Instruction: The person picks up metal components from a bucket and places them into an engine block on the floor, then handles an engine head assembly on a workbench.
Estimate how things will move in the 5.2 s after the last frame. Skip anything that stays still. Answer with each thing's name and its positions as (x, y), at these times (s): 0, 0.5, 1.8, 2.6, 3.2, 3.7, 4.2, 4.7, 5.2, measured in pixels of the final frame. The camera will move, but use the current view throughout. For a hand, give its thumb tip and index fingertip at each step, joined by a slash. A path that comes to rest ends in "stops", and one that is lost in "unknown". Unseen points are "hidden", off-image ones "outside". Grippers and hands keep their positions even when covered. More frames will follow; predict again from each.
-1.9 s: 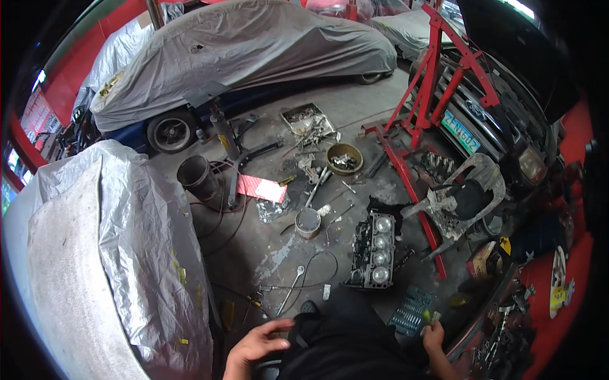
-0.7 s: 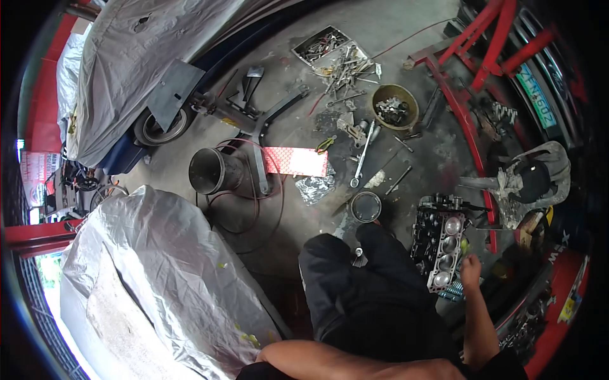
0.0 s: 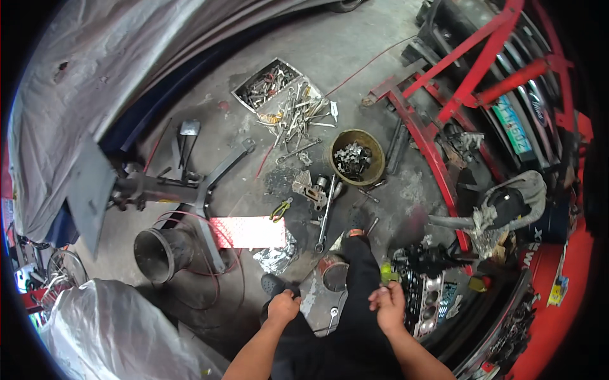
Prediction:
yellow-green hand tool: (387, 275) (319, 229) (311, 228) (314, 233) (308, 233) (326, 211) (300, 134) hidden hidden
long chrome torque wrench: (326, 213) (328, 196) hidden (299, 245) stops
aluminium engine housing with pipe: (310, 189) (310, 189) (307, 187) (261, 200) (243, 205) stops
left hand: (300, 298)/(292, 296) (330, 223)/(322, 223) (309, 193)/(302, 198) (255, 215)/(254, 214) (235, 219)/(235, 222) (298, 299)/(291, 300) (317, 326)/(304, 325) (289, 318)/(276, 312) (252, 321)/(239, 313)
right hand: (382, 288)/(382, 286) (326, 232)/(327, 230) (318, 233)/(318, 232) (317, 237)/(317, 237) (313, 239)/(314, 238) (329, 222)/(329, 219) (295, 145)/(295, 146) (364, 231)/(368, 228) (364, 348)/(354, 351)

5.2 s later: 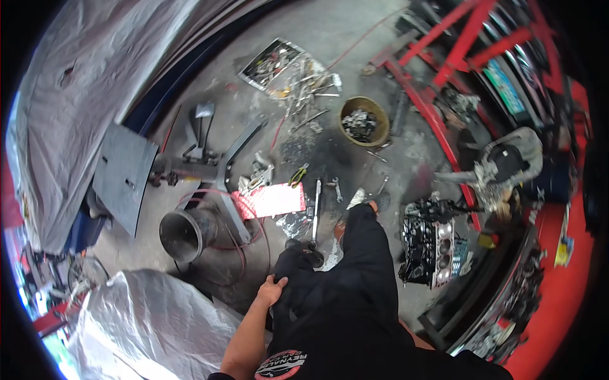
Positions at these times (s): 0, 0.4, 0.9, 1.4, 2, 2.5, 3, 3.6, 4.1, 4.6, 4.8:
left hand: (285, 278)/(271, 275) (274, 271)/(267, 275) (325, 273)/(307, 271) (295, 268)/(278, 263) (260, 262)/(255, 270) (300, 266)/(279, 268) (366, 228)/(343, 208) (396, 166)/(388, 159) (399, 191)/(392, 189) (405, 201)/(401, 204) (406, 197)/(403, 200)
right hand: (389, 294)/(380, 299) (385, 277)/(376, 274) (389, 263)/(397, 250) (379, 299)/(367, 299) (380, 328)/(361, 318) (405, 286)/(398, 280) (432, 252)/(426, 251) (442, 254)/(436, 259) (449, 241)/(449, 245) (443, 235)/(440, 238) (449, 228)/(446, 230)

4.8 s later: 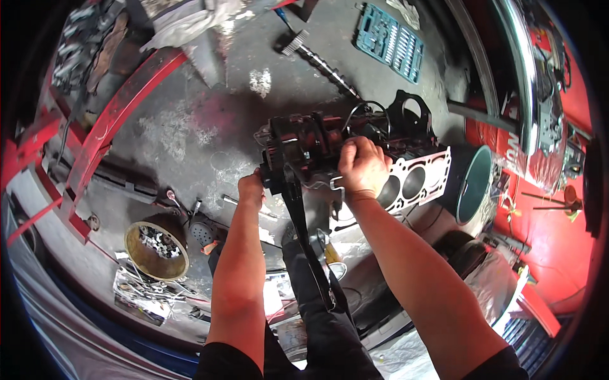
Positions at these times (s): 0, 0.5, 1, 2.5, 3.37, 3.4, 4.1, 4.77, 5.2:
left hand: (258, 168)/(264, 181) (248, 172)/(252, 181) (254, 171)/(258, 178) (254, 172)/(258, 182) (248, 299)/(235, 288) (248, 310)/(231, 299) (226, 326)/(204, 313) (220, 325)/(193, 309) (282, 321)/(256, 305)
right hand: (350, 144)/(351, 147) (342, 146)/(343, 149) (348, 146)/(347, 149) (347, 148)/(347, 150) (346, 152)/(348, 150) (345, 151)/(347, 149) (348, 144)/(351, 138) (334, 284)/(333, 262) (358, 324)/(336, 321)

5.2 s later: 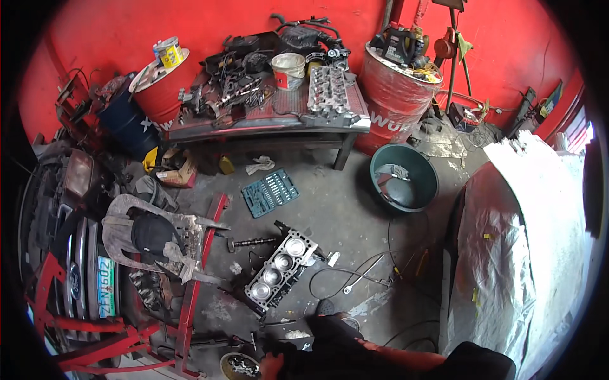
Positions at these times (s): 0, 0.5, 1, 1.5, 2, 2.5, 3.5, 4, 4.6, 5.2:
left hand: (283, 353)/(271, 352) (319, 283)/(310, 282) (318, 242)/(311, 245) (325, 153)/(325, 156) (327, 128)/(326, 134) (326, 130)/(329, 136) (334, 134)/(335, 135) (328, 120)/(330, 126) (329, 127)/(328, 132) (329, 120)/(329, 125)
right hand: (349, 341)/(344, 349) (393, 319)/(392, 319) (412, 286)/(411, 288) (404, 169)/(403, 172) (362, 102)/(359, 103) (354, 100)/(353, 103) (364, 106)/(364, 109) (365, 102)/(365, 105) stops

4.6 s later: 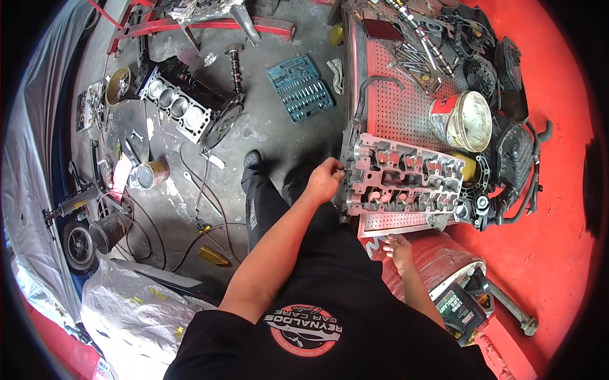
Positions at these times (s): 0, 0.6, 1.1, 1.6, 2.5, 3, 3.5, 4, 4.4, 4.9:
aluminium cylinder head: (403, 179) (404, 179) (406, 180) (402, 180) (381, 177) (378, 172) (373, 163) (376, 167) (396, 174) (381, 160)
left hand: (342, 171)/(336, 168) (348, 172)/(343, 172) (347, 170)/(341, 173) (343, 167)/(338, 175) (246, 222)/(232, 211) (228, 225)/(215, 212) (224, 225)/(211, 211) (351, 194)/(351, 185) (381, 183)/(380, 179) (292, 176)/(292, 178)
right hand: (391, 239)/(388, 236) (389, 243)/(386, 241) (385, 243)/(382, 241) (381, 242)/(378, 242) (400, 168)/(408, 158) (396, 177)/(411, 167) (388, 182)/(405, 172) (401, 182)/(414, 170) (406, 180)/(424, 173) (396, 182)/(416, 178)

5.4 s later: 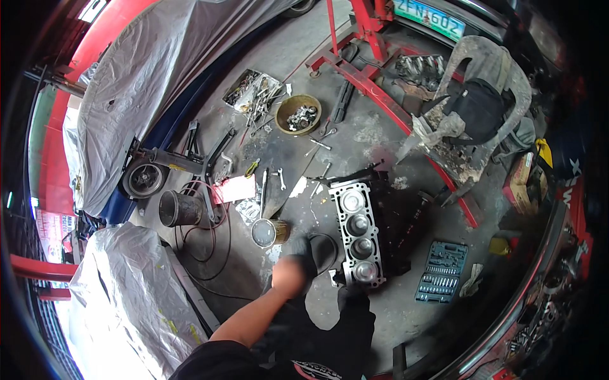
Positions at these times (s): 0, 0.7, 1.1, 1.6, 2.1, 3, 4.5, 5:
black tensioner pulley: hidden (304, 111) (304, 111) (313, 113) (301, 114) outside outside outside
left hand: (299, 273)/(295, 266) (299, 216)/(300, 216) (295, 182)/(295, 182) (290, 171)/(292, 171) (298, 188)/(298, 185) (282, 230)/(285, 227) (282, 247)/(288, 243) (281, 247)/(288, 243)
right hand: outside (319, 129)/(323, 119) (306, 119)/(313, 119) (313, 121)/(320, 121) (308, 122)/(313, 120) outside outside outside

